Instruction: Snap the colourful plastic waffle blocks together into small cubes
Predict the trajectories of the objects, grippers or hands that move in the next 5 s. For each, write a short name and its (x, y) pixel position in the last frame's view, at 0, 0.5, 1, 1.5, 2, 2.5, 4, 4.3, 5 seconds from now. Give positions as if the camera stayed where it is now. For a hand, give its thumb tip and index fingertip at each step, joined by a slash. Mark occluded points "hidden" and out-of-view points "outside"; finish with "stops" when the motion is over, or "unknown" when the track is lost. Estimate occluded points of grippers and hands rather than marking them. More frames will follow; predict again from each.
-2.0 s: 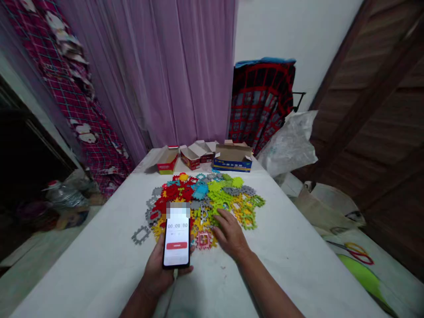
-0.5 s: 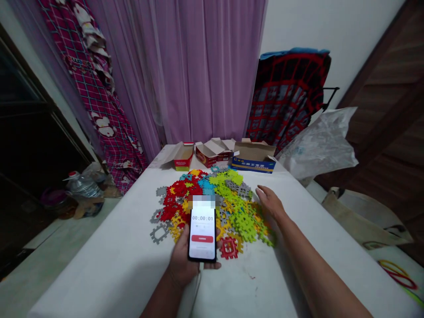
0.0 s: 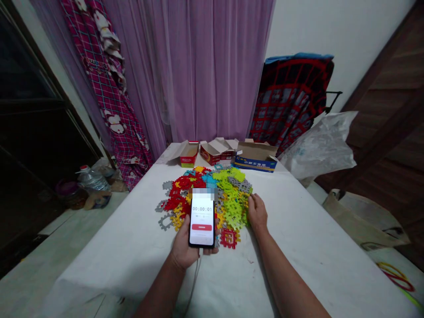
black smartphone: (202, 218) (131, 219) (134, 219) (129, 227) stops
left hand: (189, 214)/(210, 216) (122, 217)/(139, 214) (137, 227)/(129, 218) (225, 247)/(214, 220) (196, 195)/(186, 177) (222, 224)/(219, 207) (221, 223)/(221, 211) stops
right hand: (249, 197)/(247, 194) (256, 208)/(253, 205) (256, 210)/(253, 205) (238, 226)/(244, 211) (247, 221)/(249, 212) (236, 216)/(234, 207) (265, 215)/(272, 207) (267, 215)/(274, 207) (270, 214)/(276, 205)

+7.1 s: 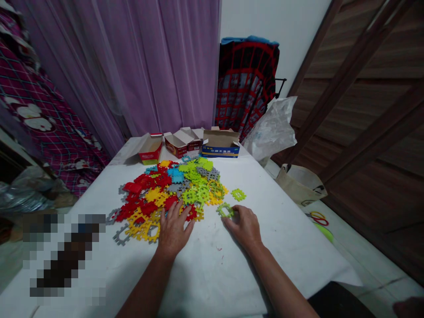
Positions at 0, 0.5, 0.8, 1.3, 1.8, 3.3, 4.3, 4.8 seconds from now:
lime green open frame block: (225, 210) (239, 193) (238, 193) (240, 192) (241, 192) (241, 187) (241, 187) hidden
lime green waffle block: hidden hidden hidden hidden hidden hidden (229, 204) (242, 186)
right hand: (228, 215)/(233, 208) (238, 198)/(244, 194) (238, 199)/(244, 193) (240, 197)/(245, 193) (242, 198)/(247, 193) (221, 198)/(221, 190) (235, 211)/(231, 204) (242, 191)/(249, 189)

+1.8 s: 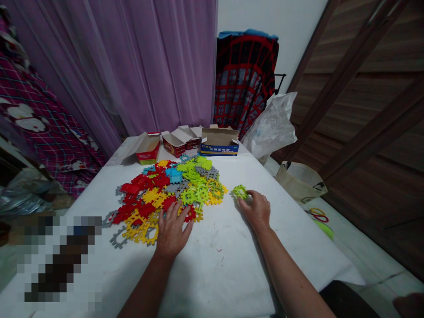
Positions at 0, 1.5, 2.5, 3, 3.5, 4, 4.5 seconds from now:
lime green waffle block: hidden hidden (229, 204) (241, 184) stops
right hand: (242, 197)/(246, 192) (220, 198)/(220, 190) (234, 211)/(231, 203) (242, 190)/(248, 188) (239, 189)/(246, 185) stops

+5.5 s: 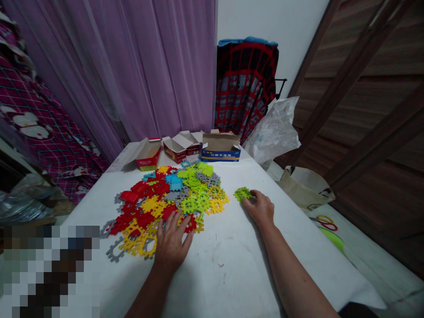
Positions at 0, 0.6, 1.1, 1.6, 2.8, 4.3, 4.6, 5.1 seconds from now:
lime green open frame block: (244, 193) (239, 186) (232, 181) stops
lime green waffle block: hidden hidden hidden hidden (207, 203) (241, 195) stops
right hand: (245, 198)/(250, 193) (240, 191)/(245, 185) (233, 185)/(237, 183) (232, 187)/(235, 184) (209, 203)/(208, 198) (243, 200)/(245, 197) stops

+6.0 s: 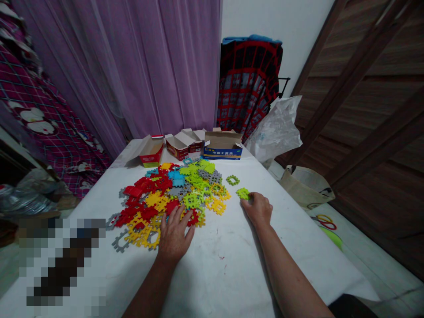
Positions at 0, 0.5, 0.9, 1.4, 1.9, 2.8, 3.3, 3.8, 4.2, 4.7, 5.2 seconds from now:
lime green waffle block: hidden hidden (193, 201) (223, 211) (224, 212) (244, 191) (244, 192) (244, 193) (244, 193) (248, 190) (248, 191)
right hand: (244, 199)/(248, 196) (228, 198)/(227, 195) (197, 208)/(191, 196) (222, 218)/(230, 213) (226, 220)/(227, 211) (249, 194)/(250, 192) (247, 197)/(249, 194) (244, 198)/(249, 194) (244, 199)/(249, 194) (246, 195)/(253, 192) (213, 203)/(211, 194)

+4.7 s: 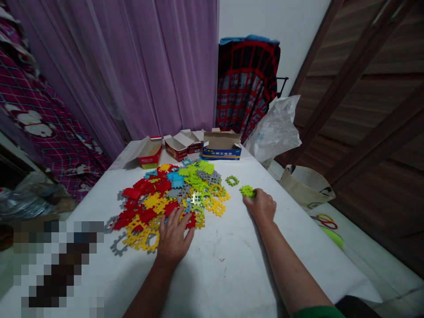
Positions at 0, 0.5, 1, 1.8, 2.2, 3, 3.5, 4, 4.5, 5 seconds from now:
lime green waffle block: hidden (211, 199) (218, 200) (248, 189) stops
right hand: (246, 196)/(253, 193) (213, 204)/(211, 195) (215, 203)/(219, 196) (248, 195)/(253, 193) (250, 193)/(254, 193) (248, 195)/(253, 191) stops

